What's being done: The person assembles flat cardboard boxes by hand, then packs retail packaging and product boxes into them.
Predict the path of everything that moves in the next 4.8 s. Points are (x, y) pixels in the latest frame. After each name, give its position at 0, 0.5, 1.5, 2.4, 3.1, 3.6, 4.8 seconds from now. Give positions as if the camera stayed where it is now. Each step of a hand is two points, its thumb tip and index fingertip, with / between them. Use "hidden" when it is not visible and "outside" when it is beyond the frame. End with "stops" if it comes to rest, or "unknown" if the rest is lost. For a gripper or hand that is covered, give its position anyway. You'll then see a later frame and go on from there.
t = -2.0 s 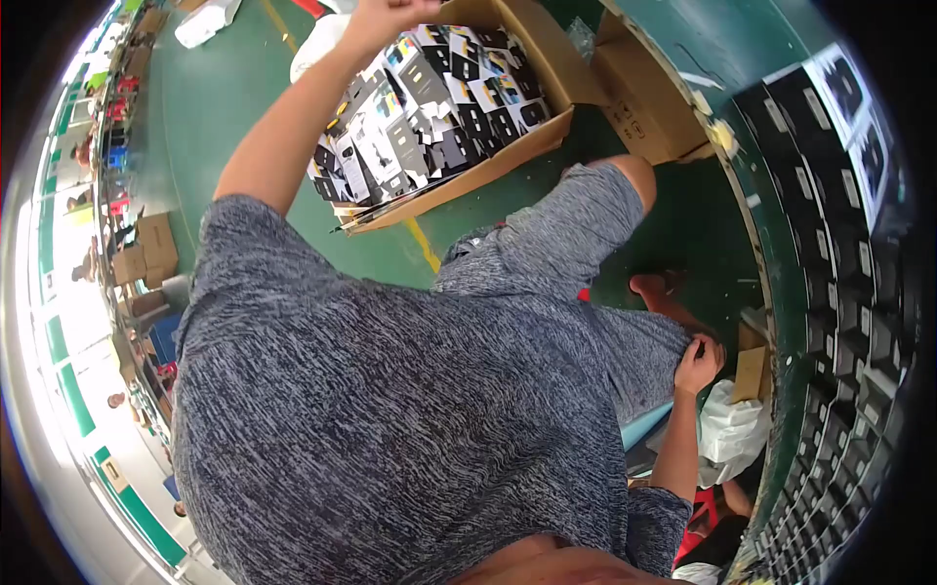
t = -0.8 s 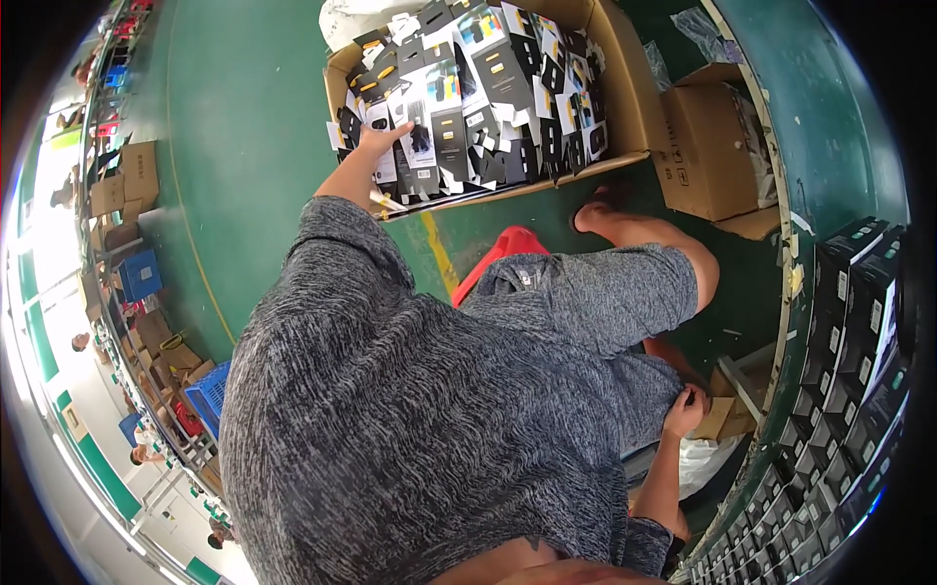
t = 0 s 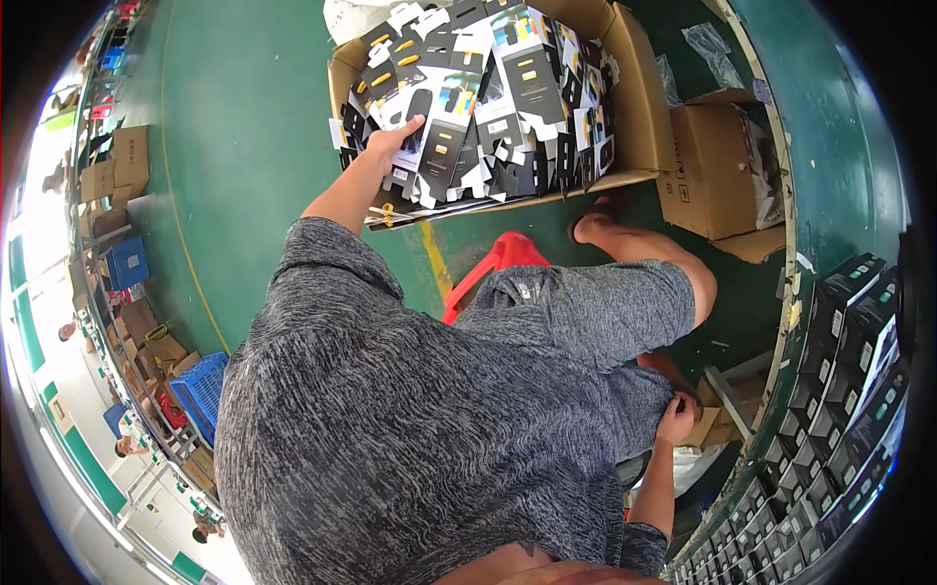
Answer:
stack of flat printed speaker boxes: (451, 88) (453, 86) (665, 209) (674, 246) (675, 284) (703, 267) (620, 341)
left hand: (421, 120)/(409, 136) (406, 126)/(408, 122) (527, 203)/(533, 164) (592, 280)/(601, 210) (605, 326)/(635, 279) (637, 264)/(647, 255) (565, 263)/(584, 242)
right hand: (678, 397)/(680, 394) (677, 399)/(679, 395) (763, 346)/(783, 314) (715, 337)/(806, 303) (708, 345)/(792, 309) (717, 319)/(775, 273) (648, 392)/(705, 386)

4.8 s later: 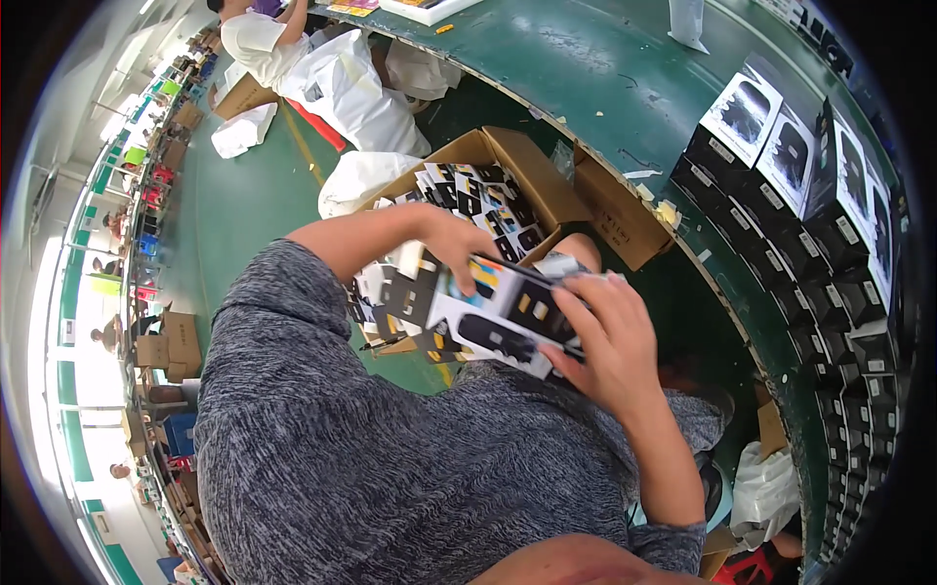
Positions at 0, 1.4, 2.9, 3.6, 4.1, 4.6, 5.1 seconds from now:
stack of flat printed speaker boxes: (483, 307) (594, 77) stops
black and white speaker box: hidden (627, 79) (558, 12) (659, 274) (660, 329) (639, 310) (646, 329)
left hand: (467, 300)/(487, 286) (439, 32)/(432, 32) outside (592, 432)/(643, 240) (643, 323)/(672, 289) (653, 413)/(706, 262) (560, 456)/(740, 326)
right hand: (553, 346)/(561, 298) (696, 414)/(699, 417) (692, 414)/(695, 414) (658, 397)/(693, 348) (681, 410)/(784, 415) (612, 403)/(665, 368) (616, 431)/(708, 343)

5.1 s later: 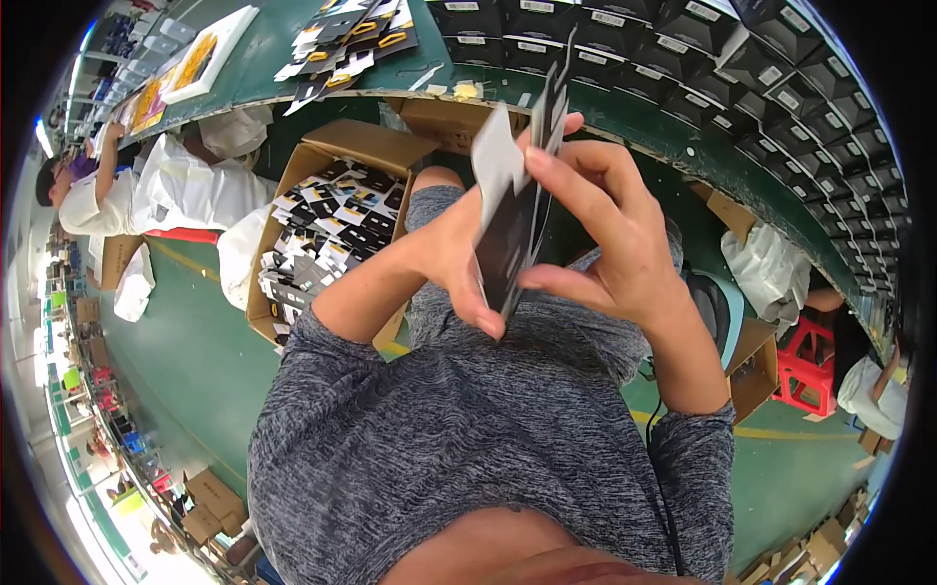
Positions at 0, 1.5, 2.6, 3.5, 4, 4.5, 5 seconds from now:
black and white speaker box: (520, 197) (602, 183) (610, 231) (572, 255) (523, 239) (527, 229) (544, 226)
left hand: (485, 353)/(563, 121) (608, 252)/(607, 98) (546, 312)/(583, 197) (514, 304)/(543, 159) (539, 298)/(574, 176) (540, 291)/(573, 171) (536, 310)/(560, 157)
right hand: (519, 296)/(525, 154) (605, 278)/(694, 158) (569, 327)/(569, 279) (557, 258)/(550, 184) (544, 238)/(538, 188) (550, 228)/(541, 185) (627, 210)/(550, 169)

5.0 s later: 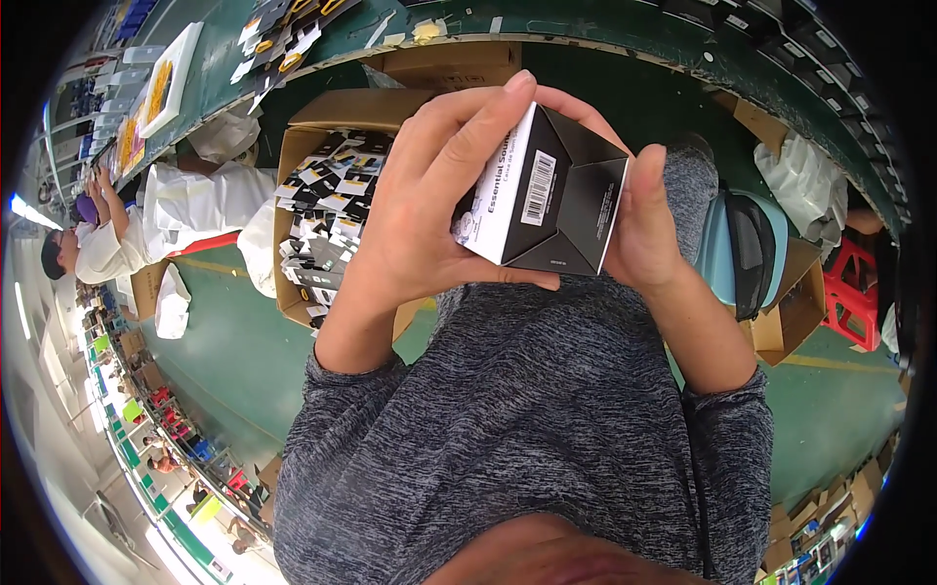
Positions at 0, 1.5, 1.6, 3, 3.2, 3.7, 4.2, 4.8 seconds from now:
black and white speaker box: hidden hidden hidden (242, 3) (260, 35) (622, 91) (495, 129) (529, 110)
right hand: (642, 142)/(535, 101) (664, 165)/(664, 165) (664, 164)/(664, 164) (670, 157)/(669, 156) (648, 156)/(647, 147) (613, 161)/(612, 125) (553, 194)/(550, 119) (570, 171)/(554, 8)

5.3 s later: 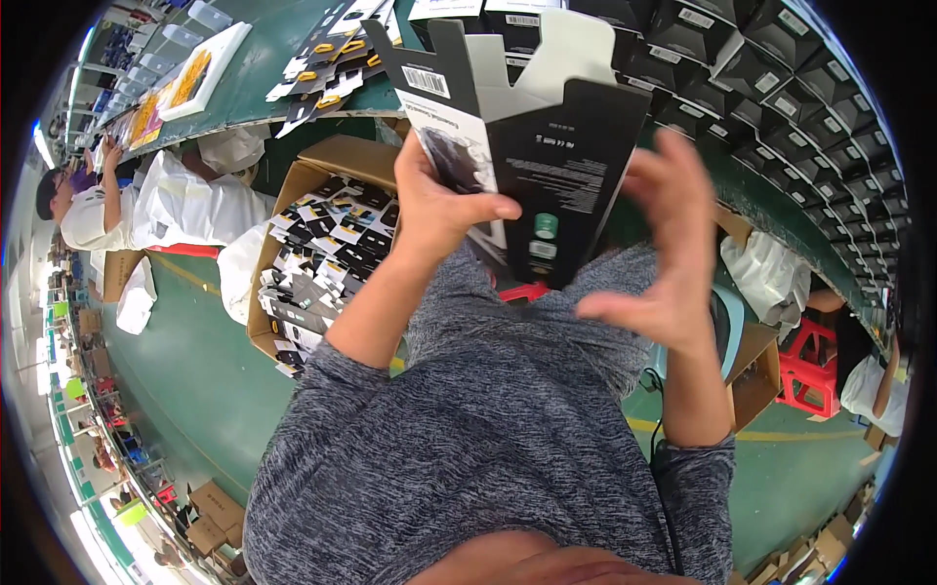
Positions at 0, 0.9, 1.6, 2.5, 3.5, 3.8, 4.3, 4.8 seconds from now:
black and white speaker box: (512, 154) (584, 216) (608, 258) (583, 249) (490, 264) (489, 259) (494, 250) (498, 239)
left hand: (529, 218)/(478, 117) (570, 295)/(494, 102) (564, 304)/(597, 173) (571, 352)/(555, 282) (537, 347)/(541, 162) (537, 347)/(525, 150) (536, 336)/(534, 157) (531, 336)/(527, 144)
right hand: (576, 282)/(657, 139) (582, 275)/(631, 165) (604, 307)/(639, 190) (576, 288)/(636, 190) (531, 255)/(520, 191) (531, 251)/(520, 189) (536, 242)/(523, 183) (590, 218)/(523, 175)

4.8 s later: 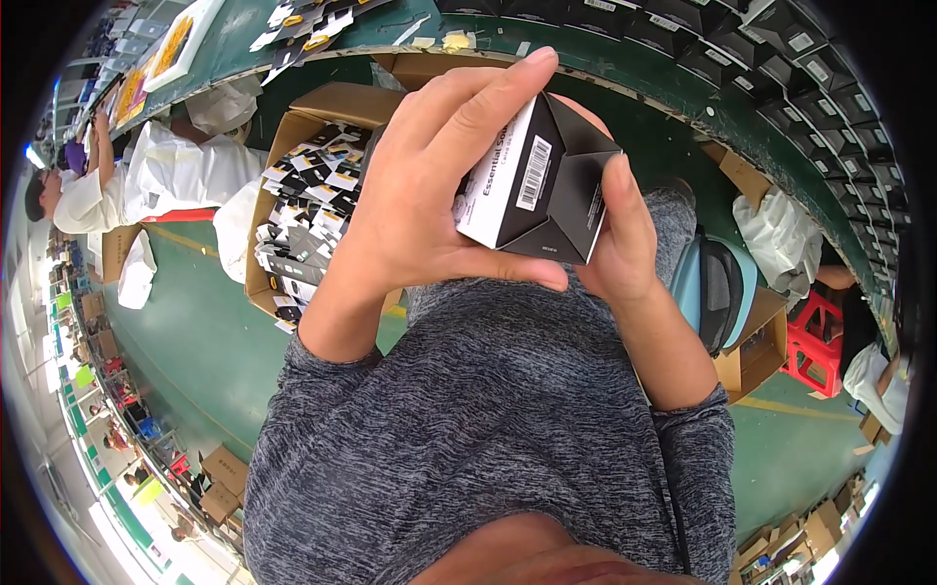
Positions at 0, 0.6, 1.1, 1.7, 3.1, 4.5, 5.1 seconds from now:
black and white speaker box: (512, 173) outside outside stops
black and white speaker box: hidden hidden hidden outside (363, 11) (555, 117) (567, 158)
right hand: (622, 153)/(538, 105) (613, 217)/(617, 182) (646, 199)/(646, 200) (648, 201)/(649, 200) (607, 200)/(604, 170) (543, 213)/(644, 102) (570, 224)/(661, 80)

